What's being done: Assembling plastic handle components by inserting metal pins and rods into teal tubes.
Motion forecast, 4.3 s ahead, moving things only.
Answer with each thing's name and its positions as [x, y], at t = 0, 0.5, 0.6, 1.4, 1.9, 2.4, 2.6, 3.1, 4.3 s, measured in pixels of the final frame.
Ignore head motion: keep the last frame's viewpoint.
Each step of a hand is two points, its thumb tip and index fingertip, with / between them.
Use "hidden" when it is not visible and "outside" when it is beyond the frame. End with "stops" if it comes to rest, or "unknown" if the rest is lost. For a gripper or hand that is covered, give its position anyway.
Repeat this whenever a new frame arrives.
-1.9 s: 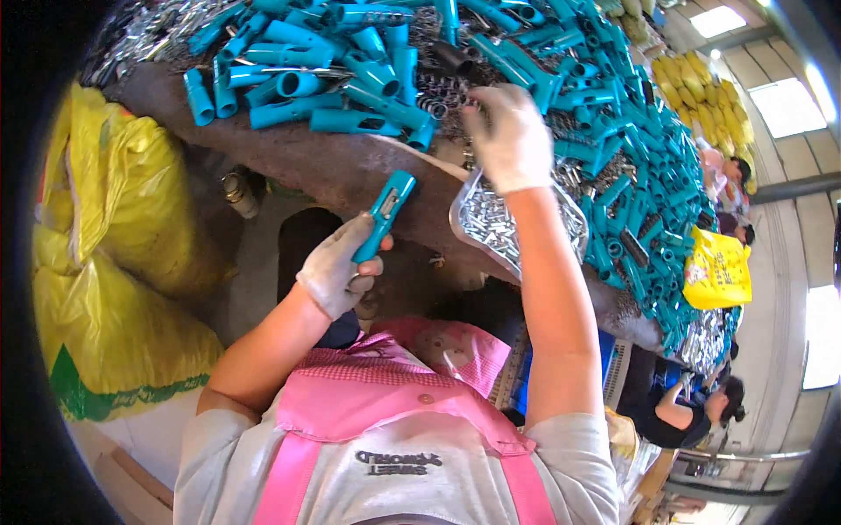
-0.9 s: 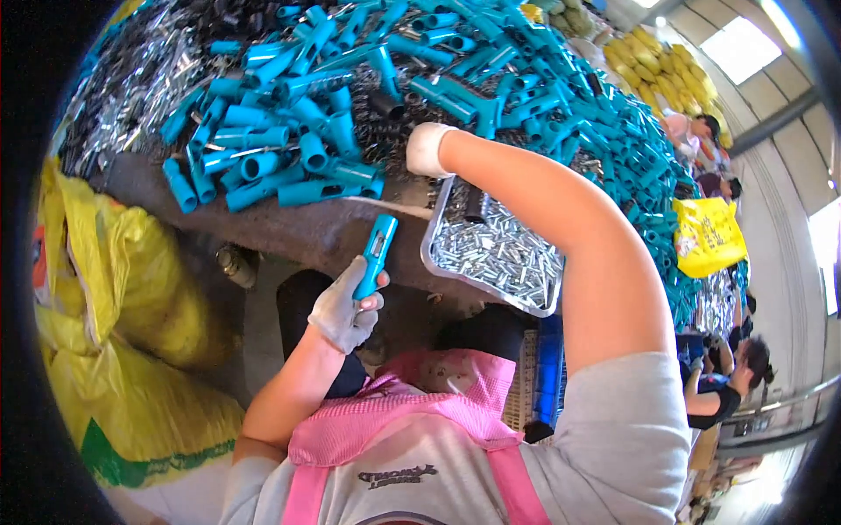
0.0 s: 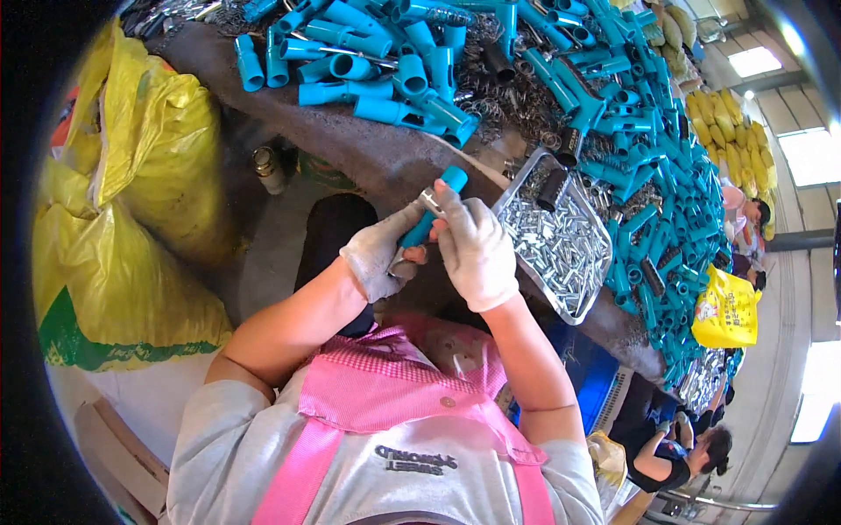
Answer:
teal slotted tube: [432, 209] [429, 212] [423, 224] [460, 234] [460, 231] [456, 236] [454, 237] [456, 239] [463, 252]
long steel sleeve: hidden [396, 281] [386, 290] [429, 309] [416, 307] [415, 311] [415, 312] [416, 314] [420, 320]
short steel cylinder: [431, 202] [422, 195] [503, 166] hidden hidden hidden hidden hidden hidden
left hand: [412, 204]/[428, 217] [416, 234]/[422, 212] [410, 231]/[422, 215] [455, 228]/[464, 243] [454, 222]/[466, 236] unknown
right hand: [445, 225]/[450, 178] [433, 221]/[438, 179] [500, 203]/[511, 163] [519, 225]/[520, 216] [520, 221]/[515, 212] [518, 216]/[516, 206] [519, 221]/[518, 211] [519, 221]/[520, 217] [513, 278]/[516, 276]

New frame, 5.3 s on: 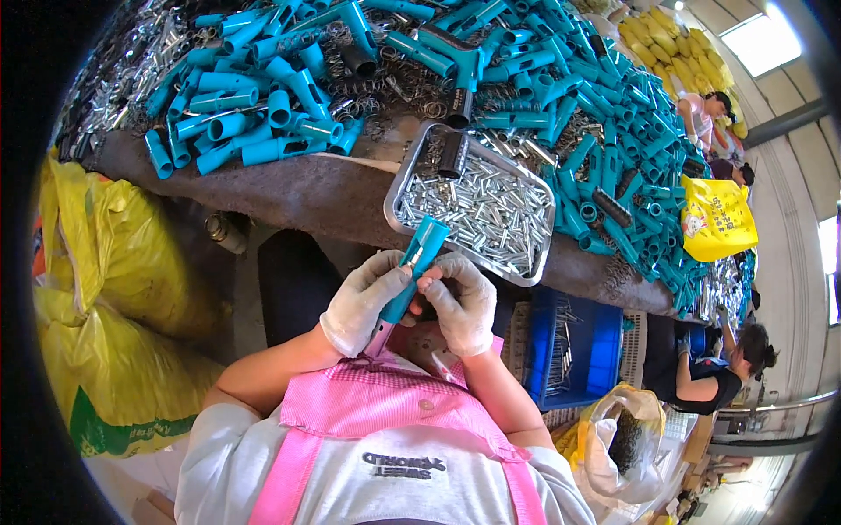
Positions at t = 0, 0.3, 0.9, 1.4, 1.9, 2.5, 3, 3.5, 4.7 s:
teal slotted tube: [413, 269] [409, 270] [380, 252] [400, 248] [419, 269] [394, 261] [379, 250] [394, 240] [356, 221]
long steel sleeve: [378, 339] [373, 335] [367, 331] [372, 333] [378, 343] [384, 326] [352, 321] hidden hidden
black grip sleeve: [452, 154] [452, 154] [452, 154] [452, 154] [452, 154] [452, 154] [465, 152] [465, 224] [446, 204]
small metal pin: hidden hidden [460, 210] [430, 261] hidden hidden hidden hidden hidden
left hand: [405, 268]/[418, 269] [397, 270]/[417, 266] [382, 249]/[398, 250] [382, 233]/[426, 233] [409, 251]/[451, 265] [379, 272]/[407, 257] [372, 257]/[384, 253] [384, 261]/[380, 232] [346, 244]/[338, 216]
right hand: [422, 283]/[428, 281] [419, 272]/[426, 273] [445, 206]/[447, 201] [433, 267]/[434, 257] [433, 275]/[433, 269] [366, 343]/[368, 324] [454, 148]/[473, 141] [462, 229]/[460, 201] [441, 231]/[436, 172]

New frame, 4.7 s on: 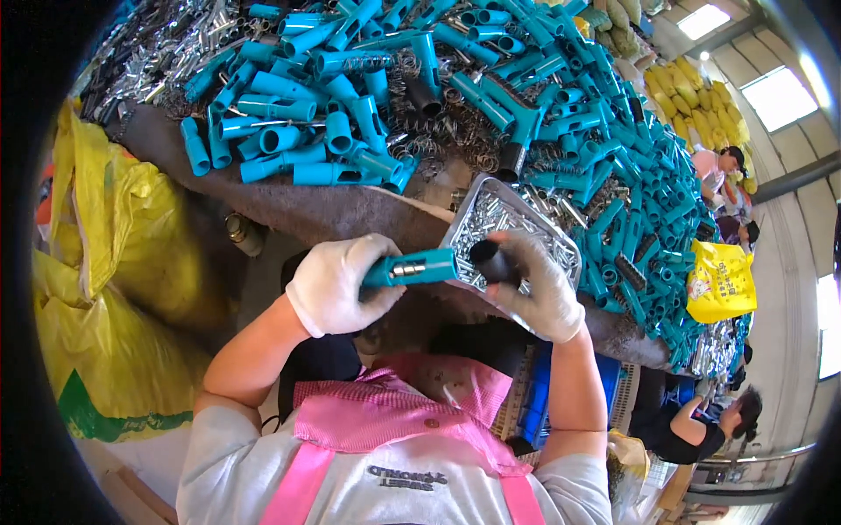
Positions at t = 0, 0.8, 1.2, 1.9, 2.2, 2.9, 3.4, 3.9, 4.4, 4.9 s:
teal slotted tube: [410, 269] [410, 300] [415, 299] [423, 298] [429, 295] [415, 309] [415, 315] [443, 316] [482, 331] [480, 292]
long steel sleeve: hidden hidden hidden [382, 277] [389, 270] [367, 288] [360, 292] [389, 289] [434, 306] hidden
black grip sleeve: [495, 264] [448, 300] [421, 284] hidden hidden [447, 322] [457, 330] [479, 334] [520, 345] [500, 286]
left hand: [397, 289]/[393, 261] [415, 318]/[424, 266] [395, 303]/[401, 226] [106, 187]/[98, 176] [95, 199]/[95, 207] [98, 192]/[100, 200] [88, 179]/[76, 181] unknown
right hand: [489, 289]/[493, 235] [445, 308]/[449, 278] [404, 292]/[414, 263] [450, 303]/[442, 285] [455, 304]/[453, 289] [444, 317]/[447, 307] [449, 323]/[452, 311] [468, 329]/[467, 317] [510, 341]/[509, 328] [550, 256]/[527, 254]

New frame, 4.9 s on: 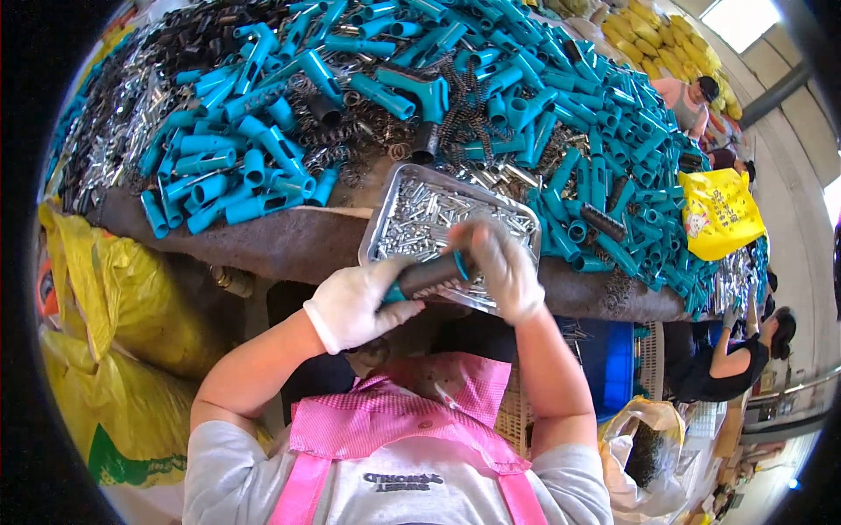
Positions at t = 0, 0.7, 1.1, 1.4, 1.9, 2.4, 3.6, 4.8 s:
teal slotted tube: [410, 285] [398, 293] [409, 314] [401, 320] [395, 361] [376, 406] [364, 382] [366, 378]
black grip sleeve: [428, 274] [415, 283] [419, 305] [411, 311] [415, 358] [396, 404] [395, 384] [385, 375]
teal pistol handle with black pad: [603, 219] [603, 219] [601, 206] [600, 197] [513, 344] [483, 376] [455, 392] [467, 365]
left hand: [417, 311]/[410, 264] [421, 317]/[412, 273] [431, 334]/[427, 298] [421, 335]/[414, 305] [411, 381]/[415, 356] [383, 432]/[403, 409] [370, 395]/[377, 374] [377, 387]/[382, 359]
right hand: [473, 229]/[456, 233] [470, 258]/[467, 247] [577, 233]/[576, 200] [608, 217]/[609, 194] [511, 373]/[508, 339] [487, 402]/[474, 372] [447, 399]/[437, 396] [526, 321]/[502, 278]

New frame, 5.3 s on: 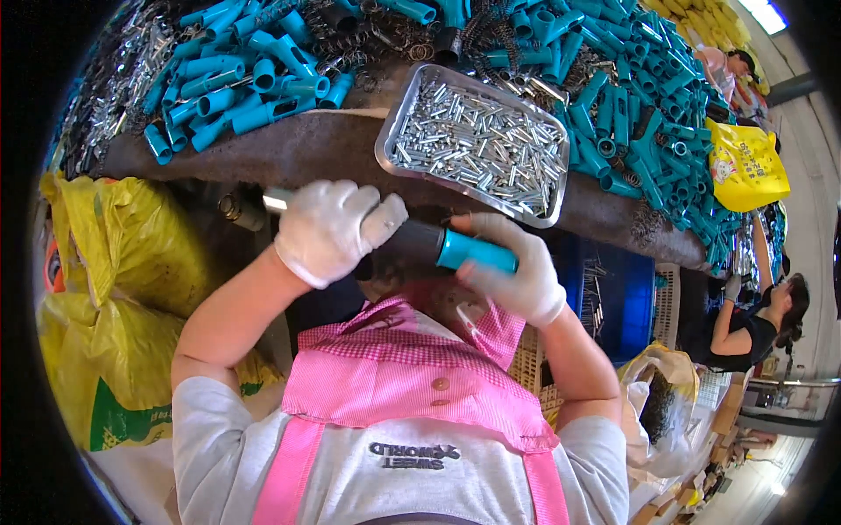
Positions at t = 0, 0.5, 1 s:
teal slotted tube: [368, 226] [364, 113] [365, 168]
long steel sleeve: [279, 201] [330, 44] [358, 99]
black grip sleeve: [413, 240] [403, 185] [372, 215]
teal pistol handle with black pad: [478, 255] [443, 254] [386, 258]
left hand: [376, 226]/[391, 211] [375, 89]/[390, 81] [335, 129]/[387, 121]
right hand: [478, 262]/[447, 241] [436, 260]/[421, 207] [595, 120]/[590, 113]

